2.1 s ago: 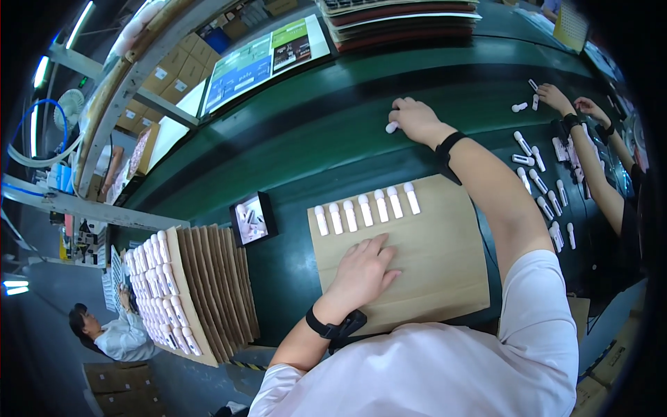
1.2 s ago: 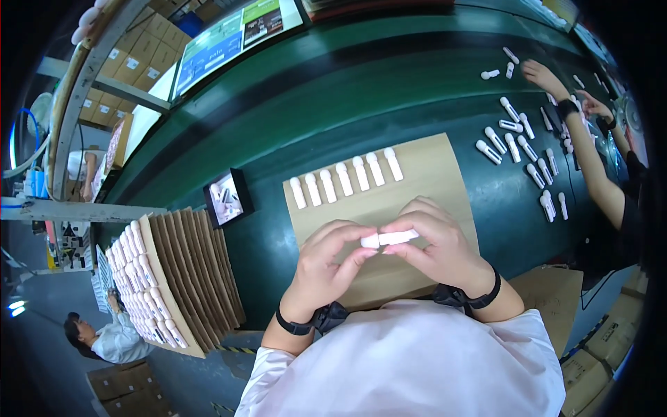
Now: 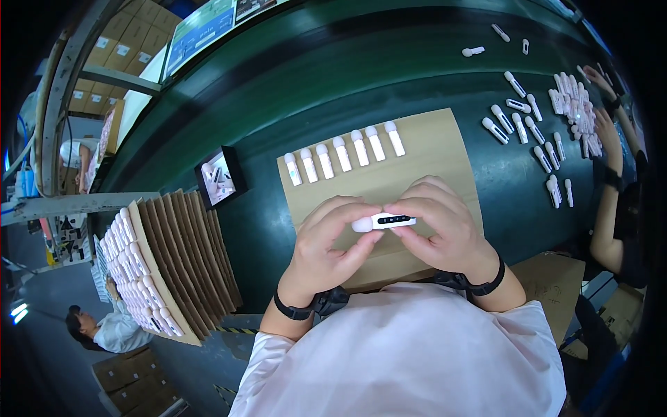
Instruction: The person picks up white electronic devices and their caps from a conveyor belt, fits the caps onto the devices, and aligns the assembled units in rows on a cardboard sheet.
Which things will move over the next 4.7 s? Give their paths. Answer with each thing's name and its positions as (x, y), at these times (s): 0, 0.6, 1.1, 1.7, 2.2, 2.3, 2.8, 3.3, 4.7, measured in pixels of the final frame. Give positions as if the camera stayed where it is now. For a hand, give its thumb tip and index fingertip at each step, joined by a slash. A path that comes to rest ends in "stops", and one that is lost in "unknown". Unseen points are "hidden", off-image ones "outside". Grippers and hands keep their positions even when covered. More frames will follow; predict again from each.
white wand device with rounded cap: (384, 221) (390, 217) (423, 141) (415, 138) stops
white wand device with rounded cap: (473, 51) (473, 51) (473, 51) (473, 51) (473, 51) (421, 47) (420, 67) (420, 218) (383, 222)
left hand: (373, 232)/(372, 210) (384, 223)/(384, 204) (386, 233)/(388, 205) (383, 238)/(389, 208) (383, 239)/(388, 208) (382, 238)/(387, 208) (368, 237)/(370, 204) (368, 237)/(367, 214) (373, 234)/(369, 215)
right hand: (398, 226)/(390, 208) (393, 219)/(389, 208) (428, 156)/(425, 146) (426, 158)/(422, 148) (431, 90)/(425, 76) (426, 70)/(420, 57) (409, 88)/(403, 81) (388, 232)/(381, 219) (394, 232)/(388, 211)

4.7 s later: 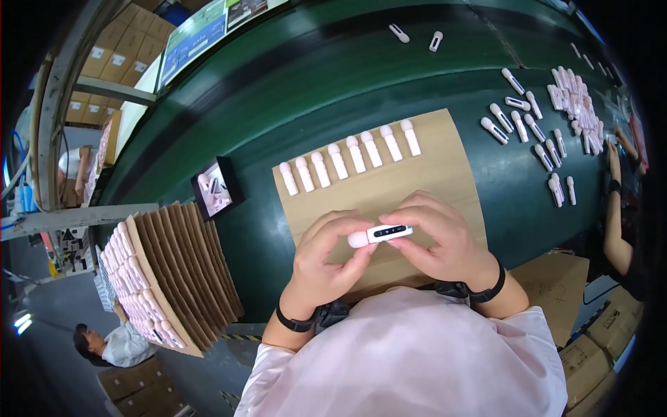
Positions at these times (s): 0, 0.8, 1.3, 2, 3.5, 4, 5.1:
white wand device with rounded cap: (379, 235) (386, 235) (416, 204) (436, 150) (433, 129) stops
white wand device with rounded cap: (436, 41) (436, 41) (436, 41) (436, 41) (339, 67) (281, 246) (278, 265)
left hand: (371, 243)/(367, 225) (380, 242)/(375, 221) (392, 243)/(390, 213) (384, 259)/(394, 218) (326, 271)/(315, 241) (320, 243)/(308, 221) (327, 250)/(319, 234)
right hand: (392, 241)/(386, 220) (392, 241)/(388, 220) (417, 211)/(411, 193) (444, 172)/(441, 163) (355, 70)/(343, 65) (359, 216)/(340, 195) (349, 240)/(331, 226)

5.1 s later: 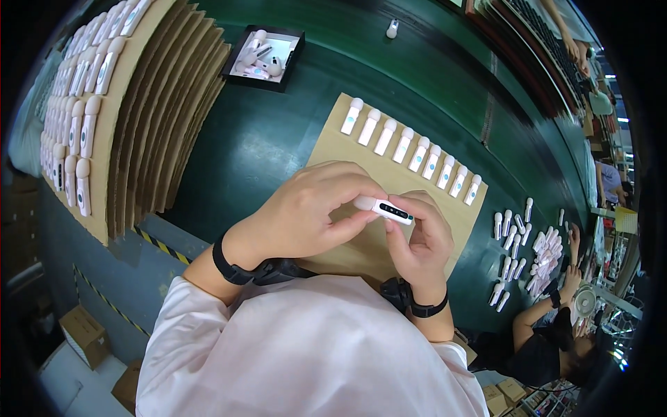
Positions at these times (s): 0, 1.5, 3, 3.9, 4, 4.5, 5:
white wand device with rounded cap: (385, 208) (327, 166) (339, 154) stops
white wand device with rounded cap: (393, 28) (393, 28) outside (402, 122) (424, 193) (432, 239) (430, 242)
left hand: (366, 215)/(380, 196) (314, 183)/(324, 169) (316, 16)/(310, 8) (353, 116)/(364, 94) (362, 178)/(377, 157) (378, 240)/(390, 214) (380, 241)/(395, 221)
right hand: (384, 220)/(392, 198) (378, 252)/(383, 219) (374, 254)/(380, 220) (386, 251)/(395, 218) (398, 248)/(414, 212) (398, 247)/(415, 234) (397, 248)/(419, 228)

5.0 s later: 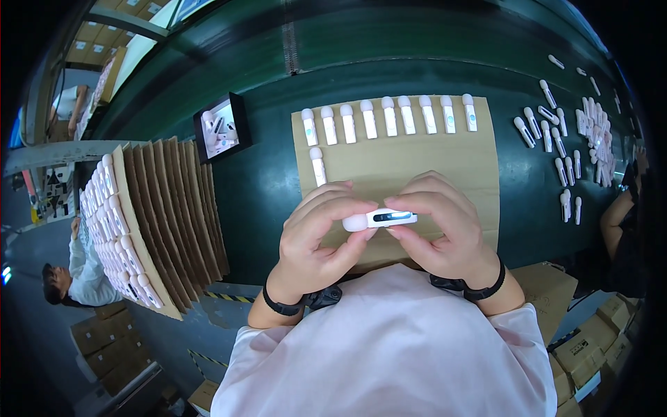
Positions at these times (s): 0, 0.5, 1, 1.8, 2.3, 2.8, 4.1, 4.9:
white wand device with rounded cap: (379, 219) (387, 216) (362, 193) (339, 173) (337, 165) stops
white wand device with rounded cap: (524, 131) (524, 131) (524, 131) (524, 131) (524, 131) (523, 133) (386, 214) (365, 177)
left hand: (371, 229)/(368, 206) (376, 224)/(376, 201) (347, 229)/(342, 210) (341, 236)/(340, 220) (338, 237)/(335, 222) (331, 235)/(328, 219) (376, 225)/(381, 202) (355, 235)/(354, 218)
right hand: (392, 227)/(390, 202) (389, 225)/(389, 203) (366, 208)/(362, 194) (354, 195)/(345, 183) (368, 193)/(358, 173) (527, 145)/(533, 133) (403, 222)/(406, 197) (377, 190)/(369, 175)

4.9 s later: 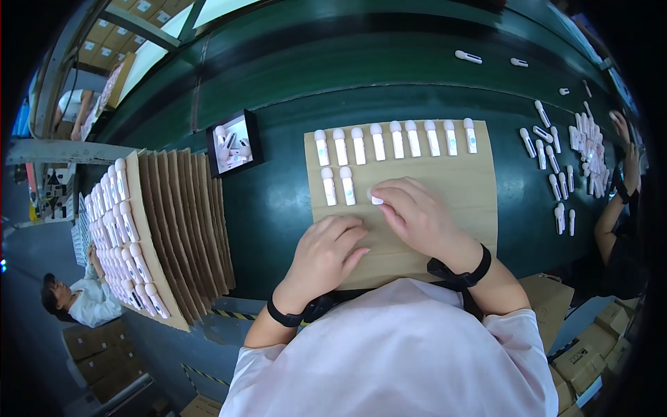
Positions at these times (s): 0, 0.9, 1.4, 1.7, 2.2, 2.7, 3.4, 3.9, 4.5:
white wand device with rounded cap: (375, 196) (365, 184) stops
white wand device with rounded cap: (468, 56) (468, 56) (468, 56) (447, 38) (432, 204) (404, 230) (404, 233) (405, 228) (387, 198)
left hand: (362, 251)/(362, 236) (360, 256)/(358, 245) (359, 253)/(358, 243) (362, 254)/(359, 243) (375, 233)/(372, 205) (391, 244)/(388, 220) (390, 242)/(391, 222) (386, 236)/(385, 216) (372, 254)/(370, 240)
right hand: (384, 209)/(377, 194) (399, 192)/(396, 175) (450, 62)/(449, 52) (434, 58)/(433, 52) (437, 208)/(432, 190) (416, 240)/(420, 220) (416, 236)/(419, 224) (399, 236)/(399, 221) (398, 219)/(392, 208)

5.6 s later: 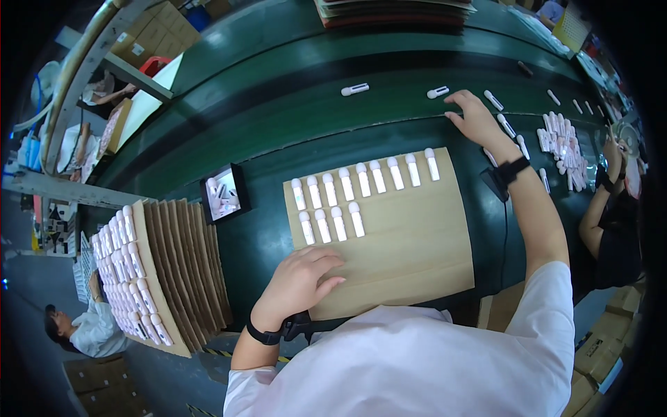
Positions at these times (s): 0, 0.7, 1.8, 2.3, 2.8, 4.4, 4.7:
white wand device with rounded cap: (438, 92) (415, 135) (364, 256) (369, 256) (381, 224) (378, 215) (378, 215)
white wand device with rounded cap: (354, 90) (354, 90) (354, 90) (354, 90) (354, 90) (354, 90) (252, 123)
white wand device with rounded cap: (494, 100) (494, 100) (494, 100) (494, 100) (494, 100) (402, 103) (405, 101)
left hand: (340, 282)/(339, 266) (338, 259)/(334, 245) (358, 266)/(359, 249) (360, 263)/(361, 245) (358, 288)/(357, 274) (245, 156)/(239, 154) (245, 130)/(243, 121)
right hand: (450, 115)/(447, 101) (431, 141)/(424, 132) (378, 262)/(371, 244) (373, 263)/(371, 248) (386, 237)/(383, 227) (411, 111)/(406, 104) (431, 115)/(428, 109)

